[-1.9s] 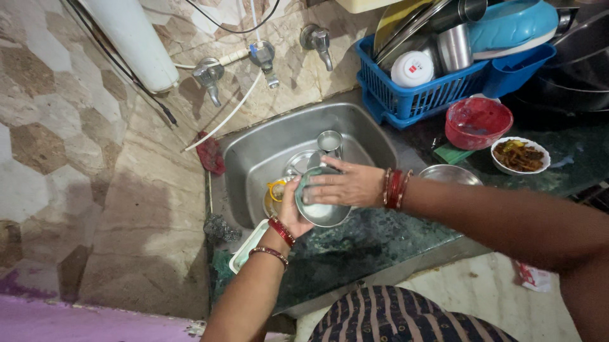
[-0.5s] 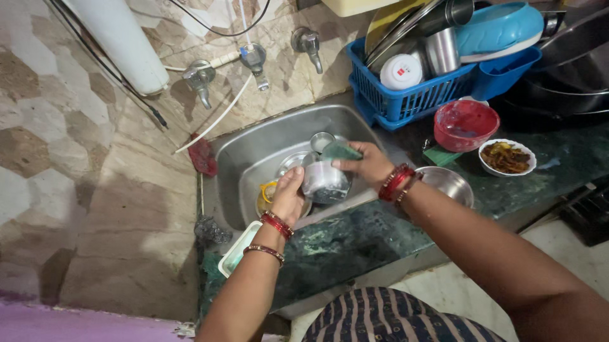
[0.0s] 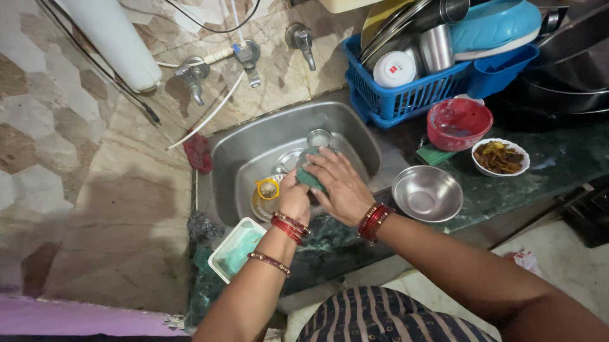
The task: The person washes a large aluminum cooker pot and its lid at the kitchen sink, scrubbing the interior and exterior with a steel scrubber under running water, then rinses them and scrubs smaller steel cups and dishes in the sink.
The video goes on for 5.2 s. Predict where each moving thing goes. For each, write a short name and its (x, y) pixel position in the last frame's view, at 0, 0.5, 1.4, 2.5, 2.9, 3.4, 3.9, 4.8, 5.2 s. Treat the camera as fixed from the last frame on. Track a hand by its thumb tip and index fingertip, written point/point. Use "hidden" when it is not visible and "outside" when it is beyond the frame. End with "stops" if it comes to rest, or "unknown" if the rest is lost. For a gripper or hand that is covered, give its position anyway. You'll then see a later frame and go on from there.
small steel bowl: (310, 175) (350, 163) (359, 209) (369, 208) stops
green scouring pad: (310, 176) (335, 179) (367, 182) (335, 185) (333, 185) (334, 182) (328, 185) stops
steel tumbler: hidden hidden (324, 183) (326, 190) (326, 189) (312, 158) (317, 179) (311, 175) (311, 175)
left hand: (310, 182)/(311, 165) (341, 184)/(343, 172) (346, 236)/(357, 229) (321, 204)/(316, 201) (321, 198)/(320, 200) (312, 174)/(315, 174) (312, 196)/(313, 196) (316, 181)/(322, 175) (321, 171)/(325, 170)
right hand: (316, 191)/(306, 166) (366, 146)/(340, 154) (375, 176)/(369, 179) (333, 185)/(338, 179) (337, 180)/(337, 180) (331, 187)/(338, 178) (330, 179)/(329, 182) stops

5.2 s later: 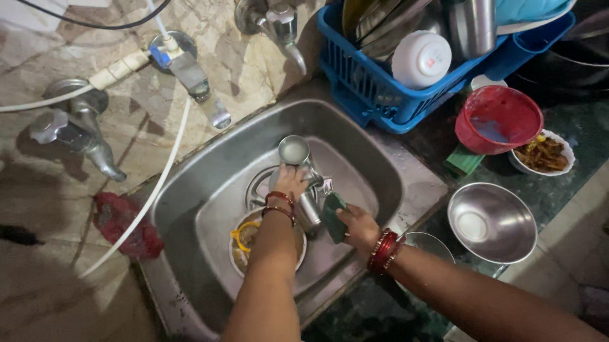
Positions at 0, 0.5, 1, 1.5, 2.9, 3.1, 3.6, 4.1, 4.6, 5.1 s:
green scouring pad: (333, 217) (329, 215) (325, 203) (344, 204) (352, 289) (353, 248) (351, 239) (373, 209) stops
small shallow steel dish: (284, 181) (280, 181) (280, 183) (319, 198) (339, 224) (346, 253) (357, 266) (373, 263) (361, 275) (367, 270)
left hand: (301, 185)/(304, 181) (285, 188)/(283, 187) (275, 172)/(271, 171) (299, 198)/(301, 195) (321, 249)/(320, 228) (341, 250)/(346, 246) (351, 267)/(349, 256) (346, 274)/(354, 263) (366, 275)/(354, 258) (350, 266)/(351, 260)
right hand: (339, 210)/(333, 210) (334, 208)/(328, 208) (336, 190)/(332, 193) (350, 209)/(352, 195) (369, 310)/(344, 264) (375, 260)/(342, 229) (362, 243)/(348, 232) (373, 186)/(358, 201) (364, 240)/(358, 232) (367, 185)/(353, 201)

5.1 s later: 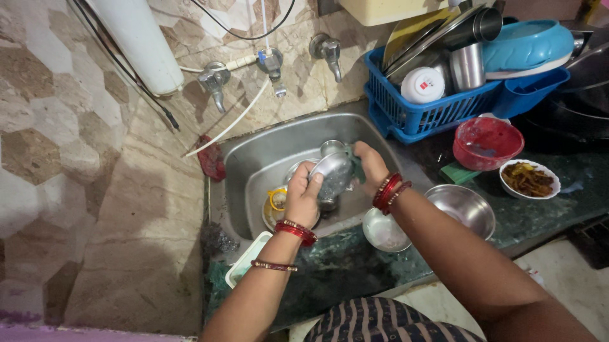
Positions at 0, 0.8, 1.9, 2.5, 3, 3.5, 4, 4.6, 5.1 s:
green scouring pad: (356, 165) (321, 177) (298, 178) (314, 173) (387, 189) (400, 201) (382, 200) (346, 191) (340, 182)
small shallow steel dish: (330, 176) (306, 172) (306, 163) (323, 174) (363, 215) (383, 228) stops
left hand: (322, 173)/(324, 172) (283, 153)/(306, 153) (282, 150)/(309, 134) (301, 163)/(324, 150) (340, 199)/(353, 193) (370, 208)/(367, 207) (359, 207)/(359, 203) (325, 176)/(331, 171) (343, 177)/(344, 177)
right hand: (353, 146)/(342, 154) (314, 185)/(312, 169) (309, 206)/(297, 178) (329, 198)/(308, 182) (401, 181)/(391, 179) (416, 195)/(409, 187) (395, 192)/(389, 192) (348, 188)/(355, 182) (343, 181)/(344, 176)

